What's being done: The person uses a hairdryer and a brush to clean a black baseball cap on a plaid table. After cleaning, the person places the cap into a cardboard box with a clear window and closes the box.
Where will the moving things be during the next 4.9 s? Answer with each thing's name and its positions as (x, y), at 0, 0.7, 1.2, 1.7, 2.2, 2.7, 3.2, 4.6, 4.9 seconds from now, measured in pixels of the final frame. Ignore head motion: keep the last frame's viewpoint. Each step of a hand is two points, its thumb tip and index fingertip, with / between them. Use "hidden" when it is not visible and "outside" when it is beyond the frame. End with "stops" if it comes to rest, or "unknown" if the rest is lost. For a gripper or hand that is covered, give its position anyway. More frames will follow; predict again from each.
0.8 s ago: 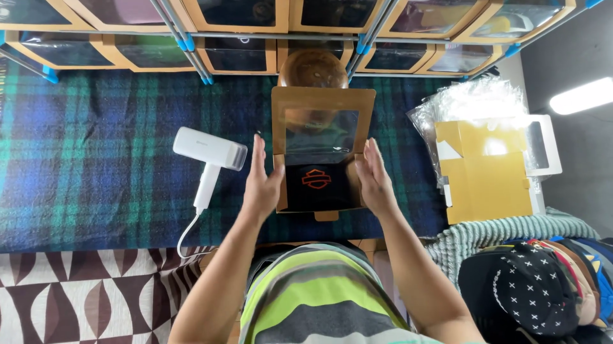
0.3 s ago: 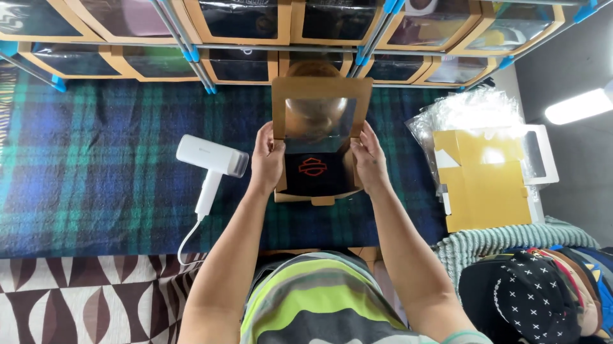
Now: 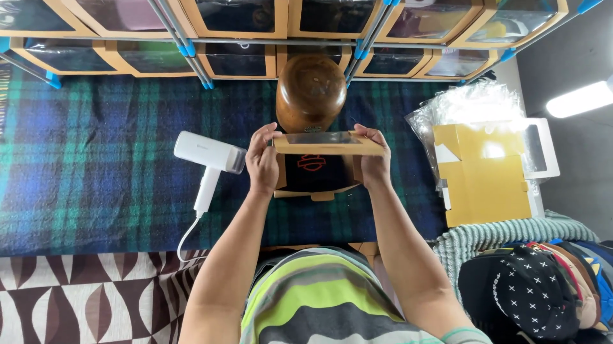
left hand: (272, 147)/(279, 136) (272, 168)/(274, 155) (288, 194)/(275, 162) (285, 184)/(280, 164) (284, 182)/(280, 166) (282, 181)/(279, 166) (282, 190)/(283, 172) (315, 196)/(316, 189) (314, 195)/(315, 188)
right hand: (362, 138)/(360, 131) (362, 184)/(365, 151) (342, 194)/(348, 167) (342, 186)/(347, 166) (342, 183)/(347, 163) (341, 182)/(349, 163) (338, 187)/(335, 176) (326, 196)/(324, 188) (327, 196)/(324, 189)

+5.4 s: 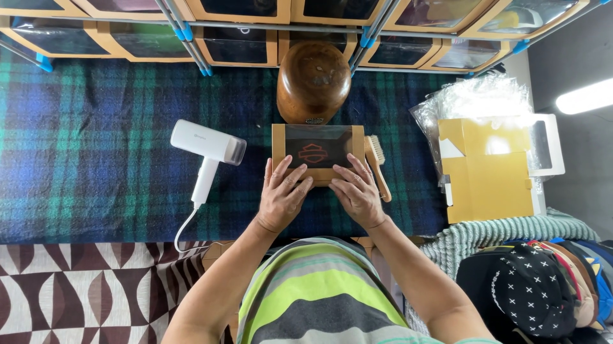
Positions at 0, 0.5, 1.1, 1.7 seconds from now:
brown cardboard box with clear window: (318, 155) (318, 154) (319, 172) (313, 168)
left hand: (312, 184)/(313, 178) (310, 180)/(313, 177) (292, 202)/(269, 167) (281, 180)/(271, 163)
right hand: (330, 185)/(329, 181) (327, 179)/(327, 174) (359, 196)/(366, 179) (347, 166)/(343, 157)

